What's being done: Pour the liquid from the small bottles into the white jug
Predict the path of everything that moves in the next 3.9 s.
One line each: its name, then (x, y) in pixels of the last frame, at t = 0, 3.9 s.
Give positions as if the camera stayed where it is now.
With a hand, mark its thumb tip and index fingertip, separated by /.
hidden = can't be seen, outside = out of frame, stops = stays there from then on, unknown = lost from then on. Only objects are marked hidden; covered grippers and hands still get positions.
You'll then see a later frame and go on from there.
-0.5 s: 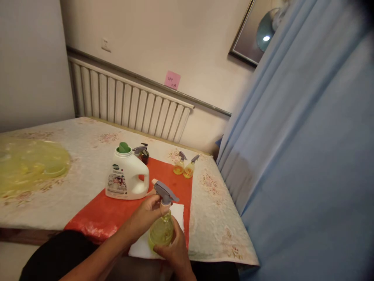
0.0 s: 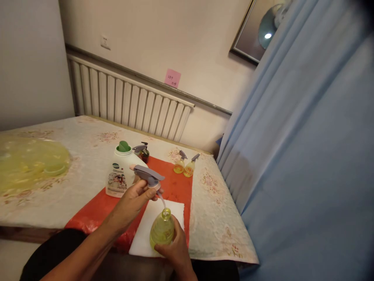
clear yellow spray bottle: (162, 230) (142, 146)
right hand: (158, 247)/(165, 215) (149, 152)/(142, 139)

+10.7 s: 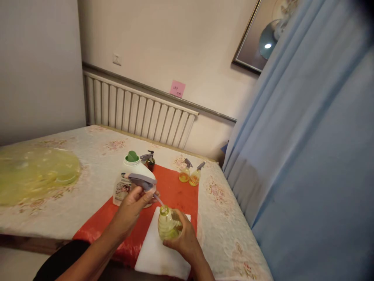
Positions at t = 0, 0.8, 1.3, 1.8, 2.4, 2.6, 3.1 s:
clear yellow spray bottle: (168, 225) (160, 239) stops
grey trigger spray head: (143, 182) (158, 202) (162, 199) (164, 197) (166, 198) stops
left hand: (154, 190)/(156, 186) (161, 212)/(166, 210) (165, 209)/(169, 208) (168, 209)/(163, 206) (169, 210)/(169, 207) (167, 210)/(169, 208) (168, 209)/(166, 201)
right hand: (165, 243)/(170, 210) (153, 258)/(158, 221) (155, 257)/(159, 224) (156, 254)/(162, 223) (156, 255)/(164, 221) (156, 256)/(163, 223) (154, 255)/(162, 224)

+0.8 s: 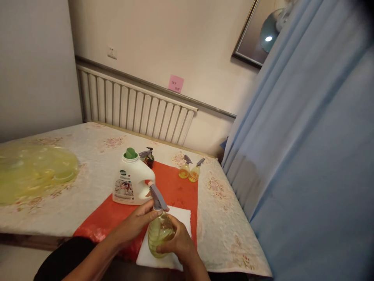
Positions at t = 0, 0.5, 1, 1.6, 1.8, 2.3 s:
grey trigger spray head: (158, 198) (161, 196) (164, 194) (166, 195) stops
left hand: (161, 209)/(166, 207) (165, 206)/(168, 204) (168, 206)/(163, 202) (169, 207)/(169, 203) (167, 206)/(169, 204) (168, 205)/(166, 198)

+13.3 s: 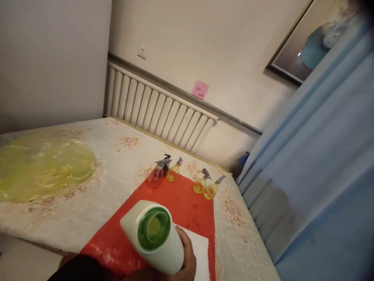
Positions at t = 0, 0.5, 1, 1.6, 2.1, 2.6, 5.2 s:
white jug with green spout: (153, 236) (149, 254) (143, 278) (144, 277) (160, 236) (165, 207) (151, 203)

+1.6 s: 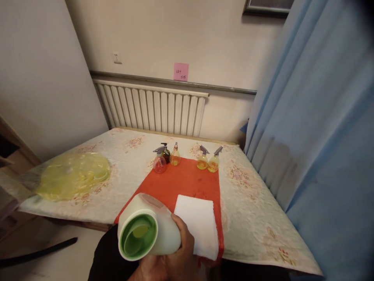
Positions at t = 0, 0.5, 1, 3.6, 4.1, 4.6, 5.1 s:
white jug with green spout: (148, 226) (155, 200) (159, 182) (153, 183) stops
yellow spray bottle with grey trigger: (214, 162) (214, 162) (214, 162) (216, 162) (218, 174) (201, 208) (196, 222)
left hand: (170, 233)/(180, 226) (178, 227)/(188, 229) (155, 221)/(163, 221) unknown
right hand: (168, 236)/(172, 219) (167, 205)/(170, 188) (168, 179)/(170, 167) (211, 161)/(218, 160) (213, 176)/(222, 169) (199, 219)/(202, 196) (192, 236)/(193, 209)

